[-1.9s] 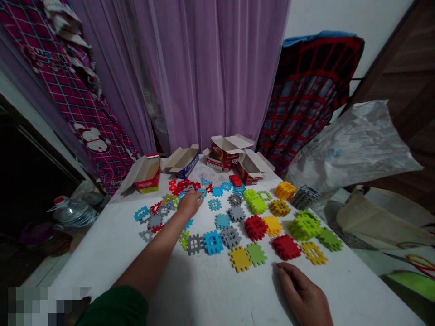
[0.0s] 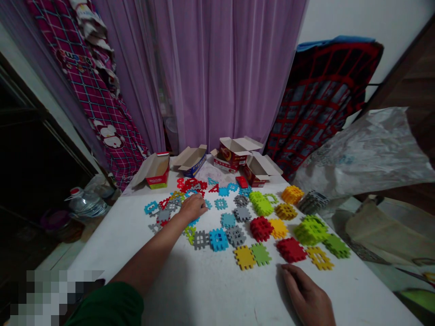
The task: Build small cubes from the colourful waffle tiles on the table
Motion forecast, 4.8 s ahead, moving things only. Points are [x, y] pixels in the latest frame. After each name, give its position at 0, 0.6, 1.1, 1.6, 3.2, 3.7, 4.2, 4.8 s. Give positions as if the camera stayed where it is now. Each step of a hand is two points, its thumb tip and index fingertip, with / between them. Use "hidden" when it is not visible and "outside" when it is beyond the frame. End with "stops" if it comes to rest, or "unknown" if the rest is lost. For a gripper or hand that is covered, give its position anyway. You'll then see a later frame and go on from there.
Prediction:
pale blue lattice tile: [207, 205] [207, 208] [207, 208] [220, 202] stops
blue open-frame tile: [191, 193] [191, 193] [191, 193] [191, 193] [191, 193] [193, 192] [200, 196] [205, 207]
left hand: [206, 209]/[204, 209] [199, 207]/[207, 204] [200, 214]/[205, 207] [218, 209]/[217, 200] [185, 181]/[188, 180] [195, 197]/[190, 190] [197, 195]/[197, 201] [202, 214]/[204, 203]

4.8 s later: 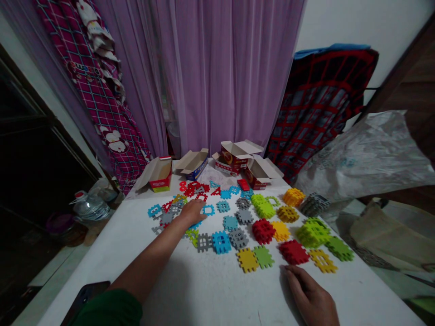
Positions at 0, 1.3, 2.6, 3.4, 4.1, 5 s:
blue open-frame tile: [208, 210] [245, 235] [271, 260] [218, 241] stops
left hand: [204, 217]/[206, 206] [239, 244]/[241, 244] [201, 232]/[203, 227] [207, 239]/[210, 237] [207, 242]/[212, 242] [153, 211]/[154, 209]
right hand: [287, 274]/[284, 270] [279, 271]/[273, 262] [280, 270]/[275, 268] [228, 248]/[225, 246] [234, 278]/[230, 278] [236, 275]/[234, 272]

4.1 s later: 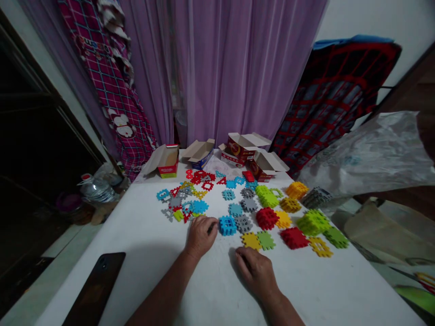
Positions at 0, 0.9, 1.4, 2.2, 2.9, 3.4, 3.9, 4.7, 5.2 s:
blue window tile: [163, 195] [163, 194] [212, 224] [226, 223] stops
pale blue lattice tile: [188, 206] [188, 206] [188, 206] [188, 206] [188, 206] [188, 206] [187, 208] [218, 194] [231, 192]
left hand: [214, 224]/[218, 224] [161, 194]/[162, 193] [212, 216]/[209, 220] [219, 222]/[218, 221] [193, 205]/[191, 210] [178, 204]/[179, 209] [187, 214]/[188, 210] [218, 200]/[219, 198] [229, 197]/[229, 195]
right hand: [239, 255]/[234, 255] [241, 253]/[237, 251] [225, 237]/[220, 228] [227, 239]/[222, 232] [233, 227]/[230, 226] [235, 231]/[230, 225] [224, 257]/[219, 257] [252, 240]/[249, 236] [258, 235]/[255, 232]

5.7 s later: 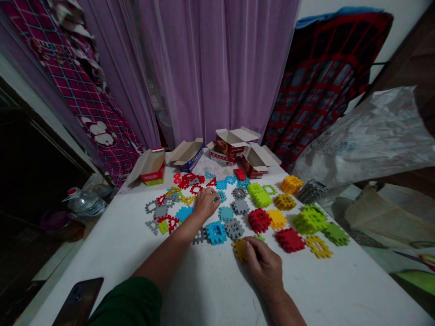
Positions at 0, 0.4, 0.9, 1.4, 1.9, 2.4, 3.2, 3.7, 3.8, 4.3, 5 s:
pale blue lattice tile: [243, 184] [243, 184] [243, 184] [243, 184] [243, 184] [243, 184] [243, 184] [242, 178] [242, 178] [229, 170] hidden
left hand: [219, 201]/[219, 200] [206, 200]/[207, 198] [193, 187]/[197, 185] [226, 188]/[223, 182] [229, 183]/[229, 176] [231, 183]/[229, 180] [231, 175]/[233, 174] [240, 184]/[236, 177] [239, 184]/[236, 176] [230, 176]/[226, 167] [218, 185]/[225, 181]

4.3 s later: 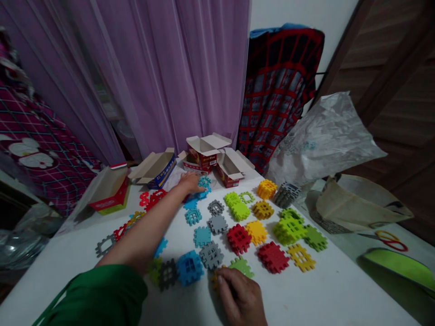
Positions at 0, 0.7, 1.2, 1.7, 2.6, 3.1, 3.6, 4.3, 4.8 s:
blue window tile: [200, 195] [200, 195] [182, 210] [166, 223] [166, 223] [156, 241] [167, 315] [178, 308] [191, 272]
left hand: [205, 190]/[200, 179] [193, 202]/[201, 196] [181, 207]/[183, 204] [170, 208]/[172, 209] [175, 202]/[175, 200] [150, 237]/[151, 240] [174, 298]/[173, 292] [172, 308]/[175, 289] [132, 278]/[146, 268]
right hand: [222, 280]/[215, 278] [221, 280]/[214, 278] [220, 280]/[213, 280] [219, 279]/[214, 277] [222, 279]/[216, 276] [221, 283]/[218, 275] outside outside/[188, 302] [192, 298]/[205, 281]

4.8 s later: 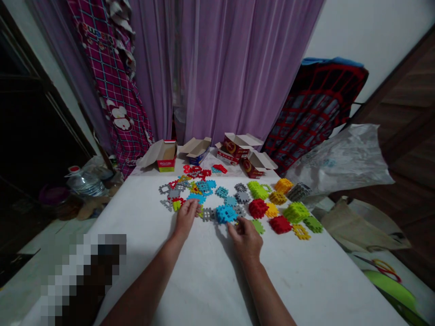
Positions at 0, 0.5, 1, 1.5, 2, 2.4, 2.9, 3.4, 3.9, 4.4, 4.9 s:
left hand: [199, 200]/[199, 203] [190, 202]/[190, 203] [191, 203]/[190, 203] [203, 193]/[204, 187] [201, 184]/[200, 187] [213, 191]/[209, 189] [216, 189]/[216, 188] [217, 190]/[216, 190] [217, 195]/[217, 189] [194, 184]/[197, 183] [199, 189]/[200, 188]
right hand: [229, 224]/[235, 221] [224, 218]/[231, 220] [227, 218]/[234, 218] [240, 218]/[238, 218] stops

